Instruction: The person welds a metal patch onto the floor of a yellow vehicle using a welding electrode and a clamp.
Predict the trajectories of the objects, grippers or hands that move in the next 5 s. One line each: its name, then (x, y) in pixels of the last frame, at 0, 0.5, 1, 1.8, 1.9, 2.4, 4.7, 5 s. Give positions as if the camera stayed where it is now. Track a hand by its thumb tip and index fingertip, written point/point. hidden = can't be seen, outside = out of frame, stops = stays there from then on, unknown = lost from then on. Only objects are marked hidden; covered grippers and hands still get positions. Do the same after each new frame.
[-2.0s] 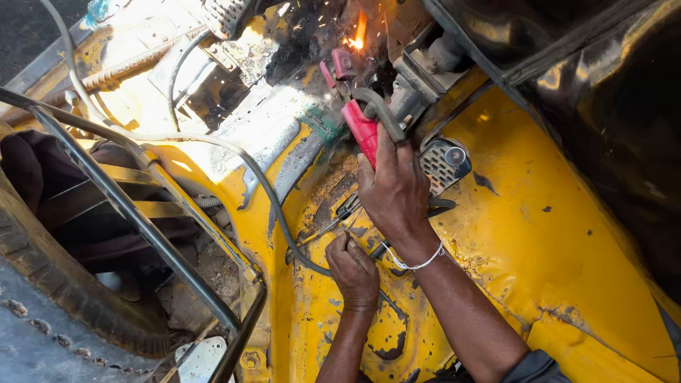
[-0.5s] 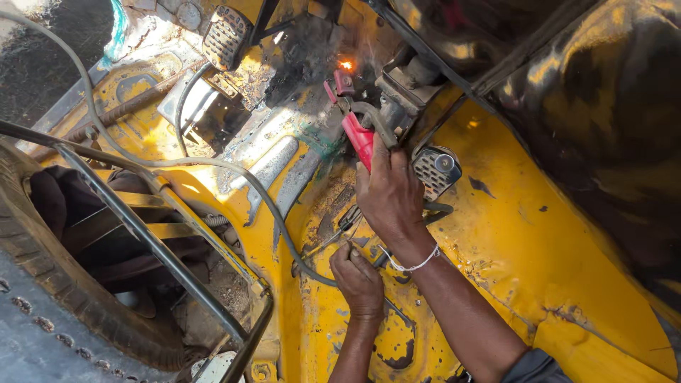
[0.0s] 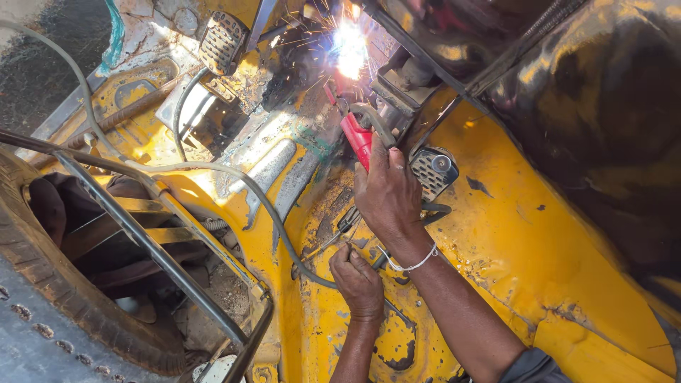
left hand: (356, 254)/(347, 245) (357, 252)/(348, 245) (357, 253)/(347, 245) (357, 253)/(346, 245) (356, 253)/(345, 245) (357, 252)/(347, 244) (351, 295)/(347, 285) (352, 292)/(348, 281)

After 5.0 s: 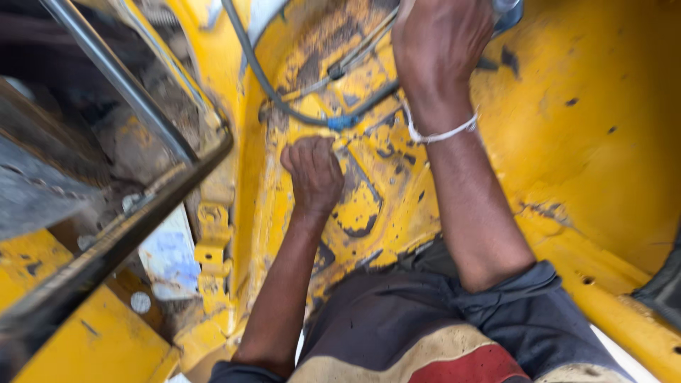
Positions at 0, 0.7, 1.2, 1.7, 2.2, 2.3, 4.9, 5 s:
red welding electrode holder: hidden outside outside outside (423, 91) (423, 83) hidden hidden
left hand: (327, 154)/(329, 141) (331, 154)/(333, 140) (338, 156)/(341, 142) (336, 147)/(336, 135) (320, 154)/(315, 141) (318, 153)/(313, 138) (306, 188)/(291, 178) (304, 183)/(291, 174)
right hand: outside outside outside outside (426, 72)/(421, 61) (429, 80)/(421, 70) unknown

